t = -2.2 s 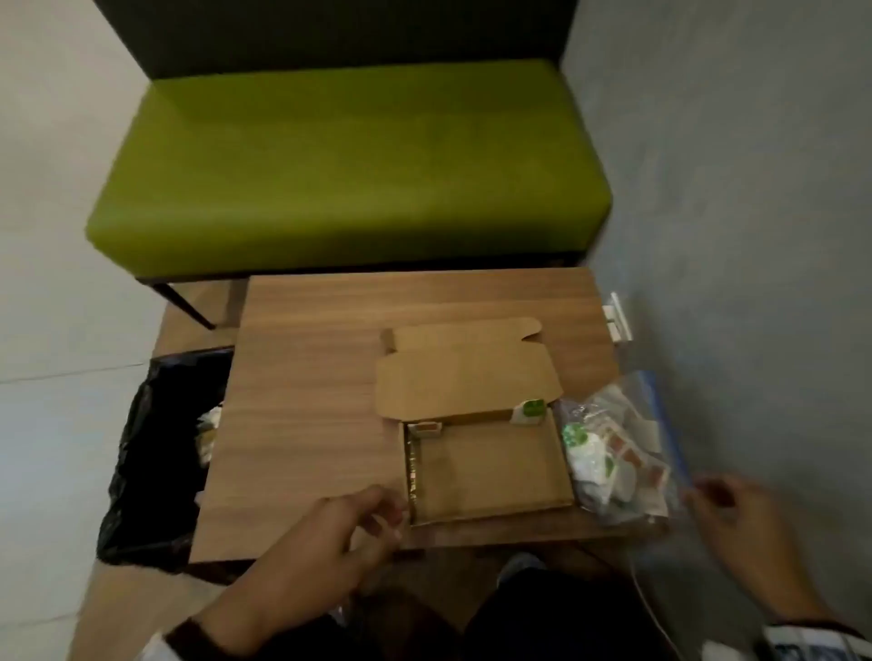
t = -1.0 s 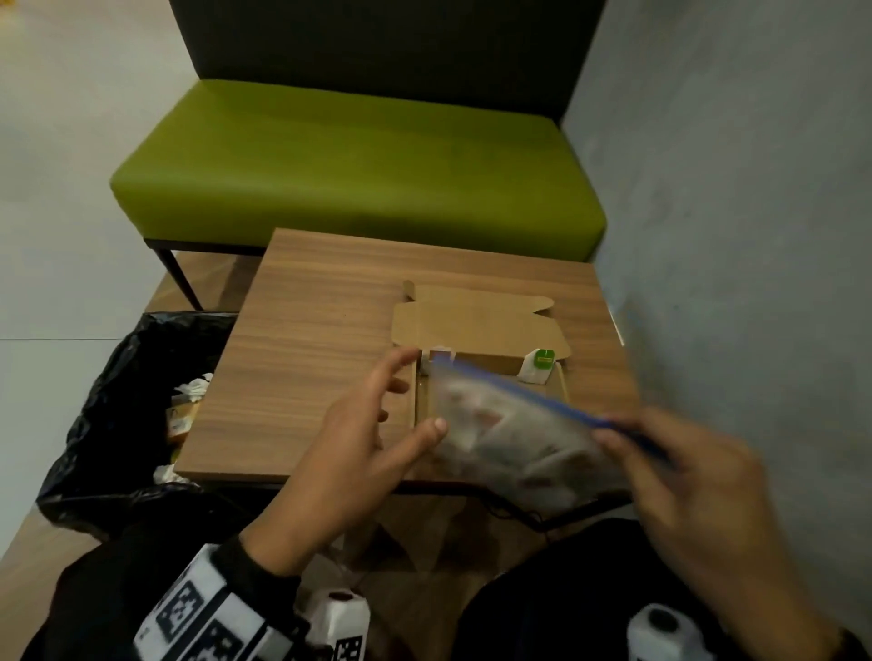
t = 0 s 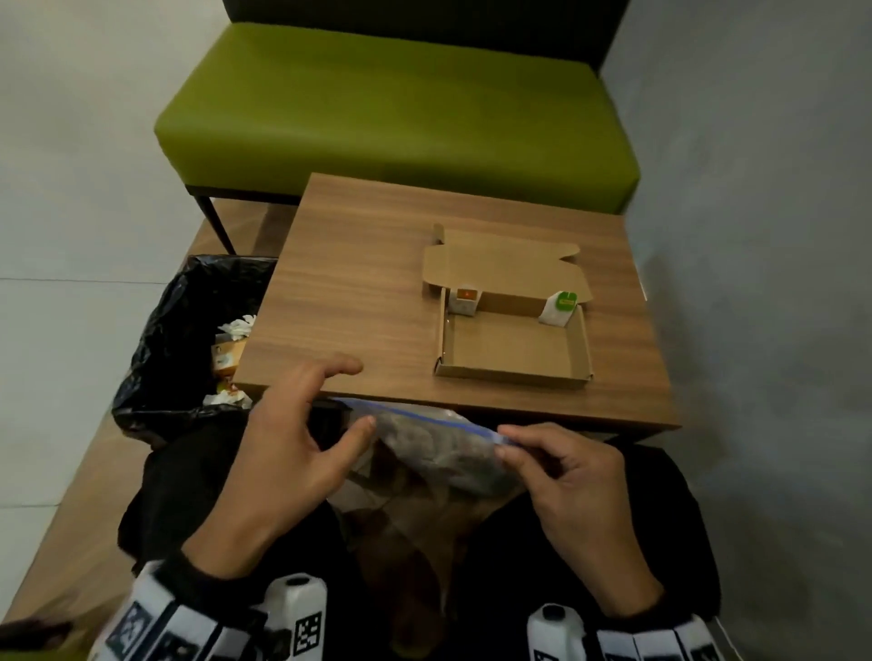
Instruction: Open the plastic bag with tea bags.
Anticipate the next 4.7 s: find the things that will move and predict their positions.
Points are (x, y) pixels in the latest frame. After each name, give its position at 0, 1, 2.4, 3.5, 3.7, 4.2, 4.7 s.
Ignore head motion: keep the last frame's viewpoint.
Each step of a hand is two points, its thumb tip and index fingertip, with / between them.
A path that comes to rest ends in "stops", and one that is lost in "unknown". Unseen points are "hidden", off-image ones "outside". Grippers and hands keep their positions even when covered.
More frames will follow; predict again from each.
clear zip bag of tea bags: (433, 446) (484, 480) (422, 488) (437, 492) (456, 500) (442, 451) (463, 463)
left hand: (374, 416)/(365, 368) (399, 502)/(386, 497) (418, 423)/(419, 455) (396, 415)/(404, 450) (429, 424)/(451, 419) (388, 396)/(404, 433) (438, 432)/(436, 390)
right hand: (499, 451)/(493, 434) (597, 466)/(595, 465) (465, 445)/(453, 420) (481, 437)/(454, 466) (483, 432)/(456, 454) (498, 451)/(496, 442) (506, 439)/(492, 460)

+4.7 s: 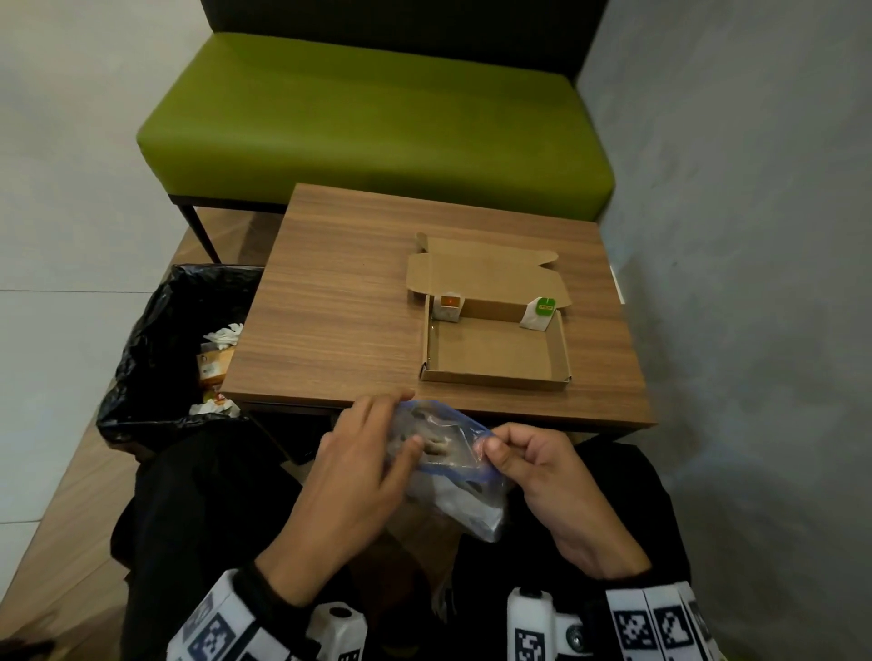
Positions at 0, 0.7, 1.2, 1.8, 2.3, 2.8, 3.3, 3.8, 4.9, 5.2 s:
clear zip bag of tea bags: (447, 463) (438, 480) (433, 459) (436, 463) (441, 477) (417, 476) (432, 470) (442, 490) (447, 467) (461, 485)
left hand: (422, 435)/(419, 394) (418, 433)/(429, 453) (407, 418)/(413, 407) (399, 427)/(408, 427) (446, 413)/(447, 411) (404, 396)/(412, 426) (406, 399)/(417, 428) (443, 429)/(445, 418) (401, 417)/(408, 411) (458, 446)/(460, 427)
right hand: (487, 439)/(474, 460) (477, 446)/(481, 424) (472, 412)/(478, 399) (486, 421)/(478, 409) (453, 410)/(436, 415) (429, 444)/(436, 418) (454, 431)/(443, 439) (464, 425)/(438, 436) (486, 440)/(467, 449) (483, 438)/(474, 450)

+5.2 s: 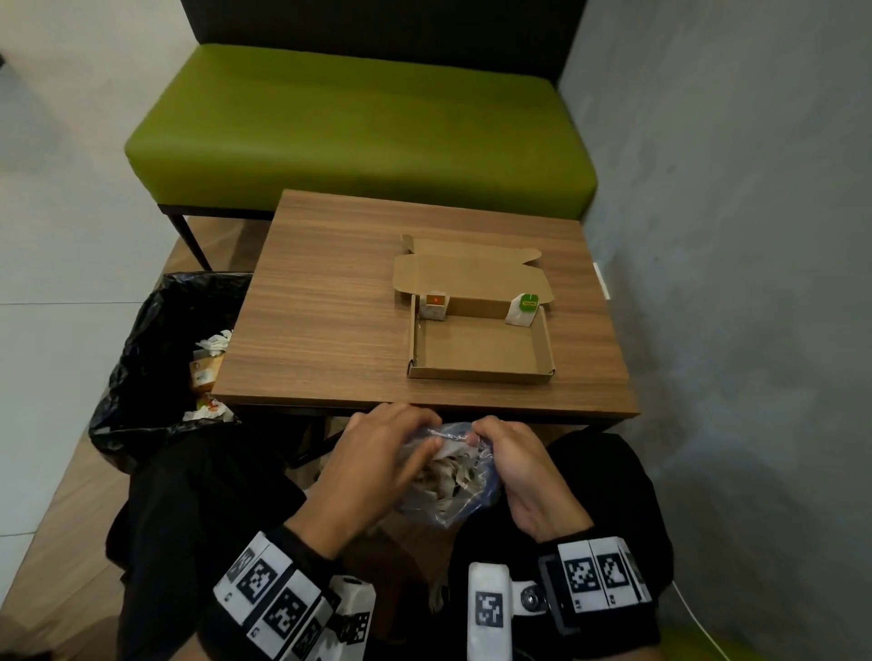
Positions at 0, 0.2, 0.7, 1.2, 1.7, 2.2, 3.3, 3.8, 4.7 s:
clear zip bag of tea bags: (447, 476) (440, 477) (424, 456) (421, 455) (438, 472) (432, 469) (431, 465) (449, 481) (443, 470)
left hand: (442, 437)/(445, 420) (428, 417)/(431, 425) (394, 406)/(401, 432) (388, 404)/(392, 435) (436, 427)/(437, 431) (419, 414)/(414, 445) (406, 402)/(410, 426) (442, 426)/(445, 421) (403, 402)/(412, 408)
right hand: (468, 430)/(459, 442) (459, 421)/(447, 441) (444, 431)/(457, 404) (455, 419)/(445, 430) (461, 420)/(453, 428) (461, 433)/(460, 425) (472, 427)/(466, 404) (476, 424)/(459, 430) (481, 439)/(463, 441)

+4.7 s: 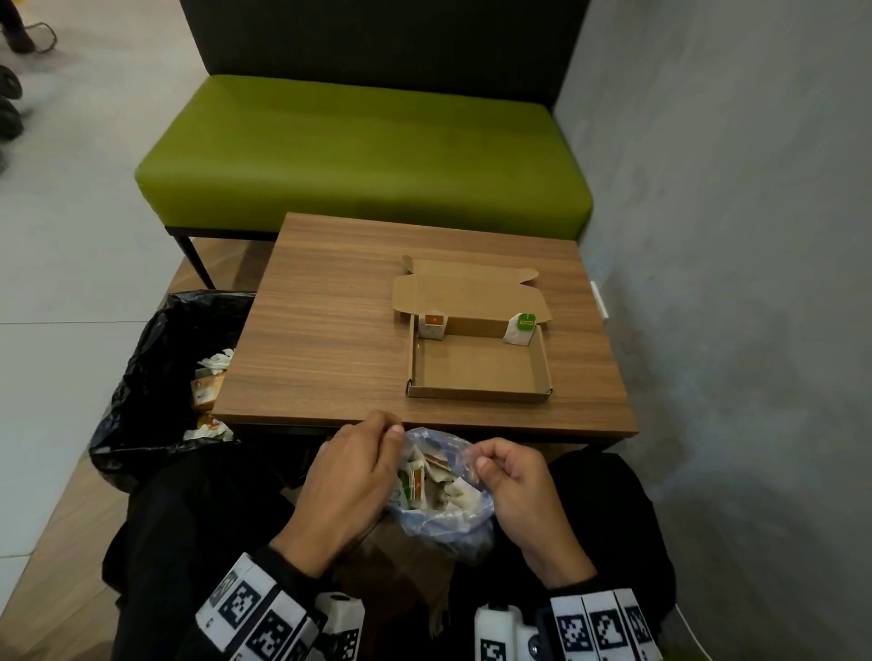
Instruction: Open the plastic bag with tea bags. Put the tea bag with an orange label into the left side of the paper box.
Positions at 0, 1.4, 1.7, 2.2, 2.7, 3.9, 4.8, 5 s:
clear zip bag of tea bags: (440, 491) (444, 497) (442, 505) (439, 474) (440, 452) (343, 355) (355, 348) (357, 346)
left hand: (401, 422)/(410, 428) (436, 451)/(438, 446) (435, 446)/(424, 475) (405, 421)/(401, 463) (411, 438)/(404, 397) (337, 387)/(315, 335) (353, 380)/(320, 338) (360, 378)/(326, 337)
right hand: (479, 459)/(460, 461) (486, 442)/(476, 473) (476, 444)/(468, 453) (486, 427)/(475, 436) (505, 417)/(488, 444) (364, 372)/(373, 351) (457, 381)/(454, 383) (465, 388)/(463, 387)

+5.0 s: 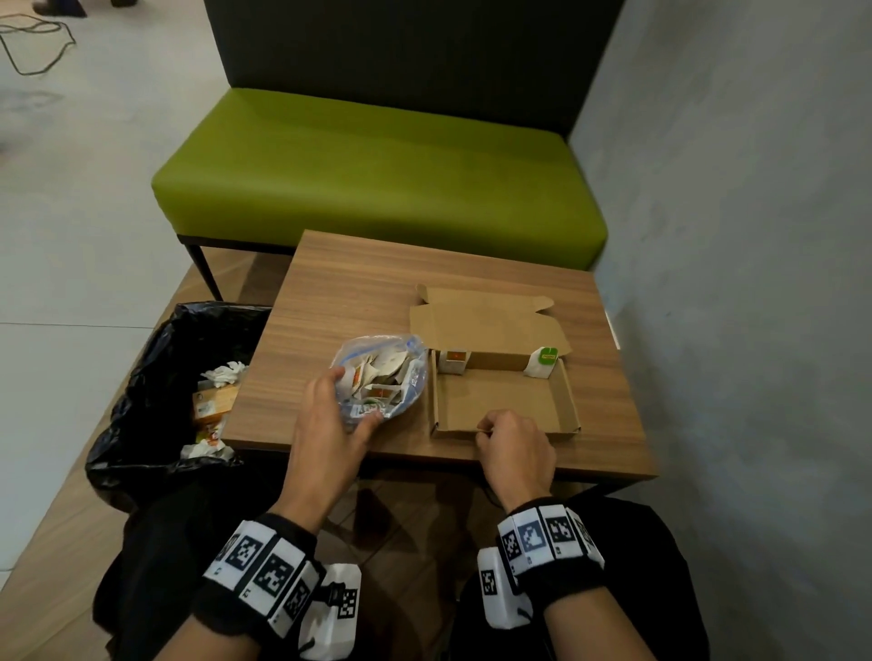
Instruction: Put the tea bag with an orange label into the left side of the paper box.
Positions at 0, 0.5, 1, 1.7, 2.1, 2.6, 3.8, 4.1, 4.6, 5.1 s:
tea bag with orange label: hidden hidden hidden (467, 391) (455, 392) (470, 398) (455, 363) stops
tea bag with orange label: hidden hidden hidden (450, 408) (443, 399) (445, 390) (441, 417) (452, 410) (468, 388) (465, 402)
left hand: (379, 411)/(346, 366) (386, 429)/(370, 381) (377, 421)/(359, 374) (466, 440)/(458, 393) (435, 401)/(453, 393) (446, 396)/(456, 398) (440, 418)/(451, 419) (447, 411)/(460, 411) (457, 397)/(482, 409) (454, 403)/(449, 381)
right hand: (485, 425)/(481, 423) (404, 387)/(390, 352) (401, 369)/(398, 365) (459, 405)/(462, 399) (458, 408)/(454, 399) (462, 407)/(469, 404) (459, 365)/(466, 371) (485, 356)/(487, 367) (454, 407)/(462, 398) (472, 397)/(467, 397)

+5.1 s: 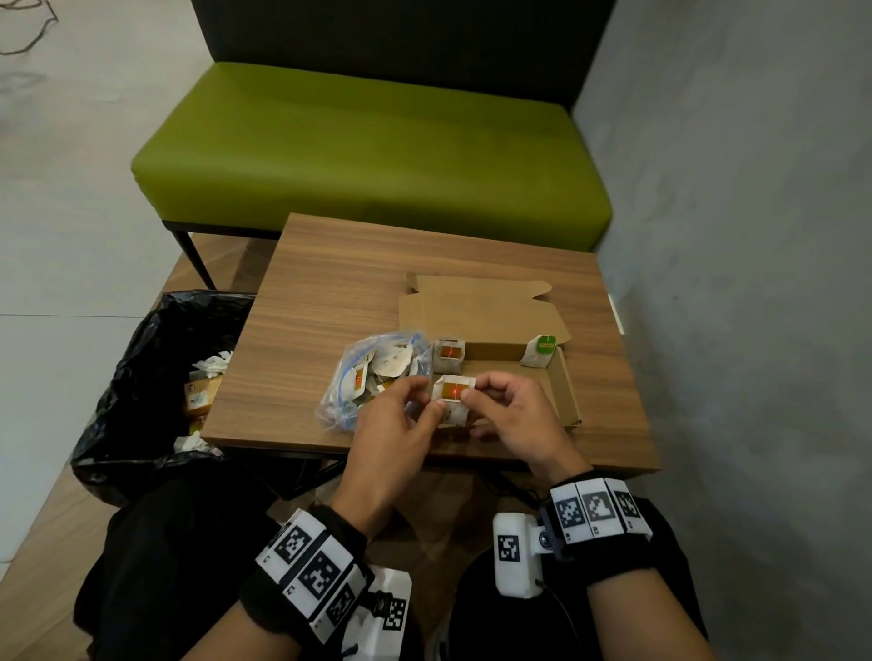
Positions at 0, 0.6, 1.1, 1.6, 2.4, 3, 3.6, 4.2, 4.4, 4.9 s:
clear zip bag of tea bags: (373, 377) (373, 377) (373, 377) (373, 377) (389, 382) (340, 360) (334, 350) (332, 357) stops
tea bag with orange label: (452, 399) (453, 370) (446, 363) (443, 364) (447, 349) stops
white tea bag: hidden hidden hidden hidden hidden hidden (342, 330) (404, 374) (412, 385) (413, 366)
left hand: (442, 398)/(438, 375) (463, 446)/(454, 393) (458, 457)/(448, 408) (449, 453)/(441, 406) (372, 379)/(367, 354) (314, 369)/(319, 330) (310, 369)/(308, 320) (382, 374)/(388, 350) (407, 378)/(402, 341) (406, 372)/(408, 377)
right hand: (462, 392)/(457, 392) (460, 366)/(458, 374) (456, 360)/(460, 358) (453, 369)/(459, 360) (423, 363)/(439, 366) (369, 359)/(364, 331) (364, 325)/(361, 325) (414, 363)/(410, 359) (423, 376)/(415, 369) (423, 372)/(432, 356)

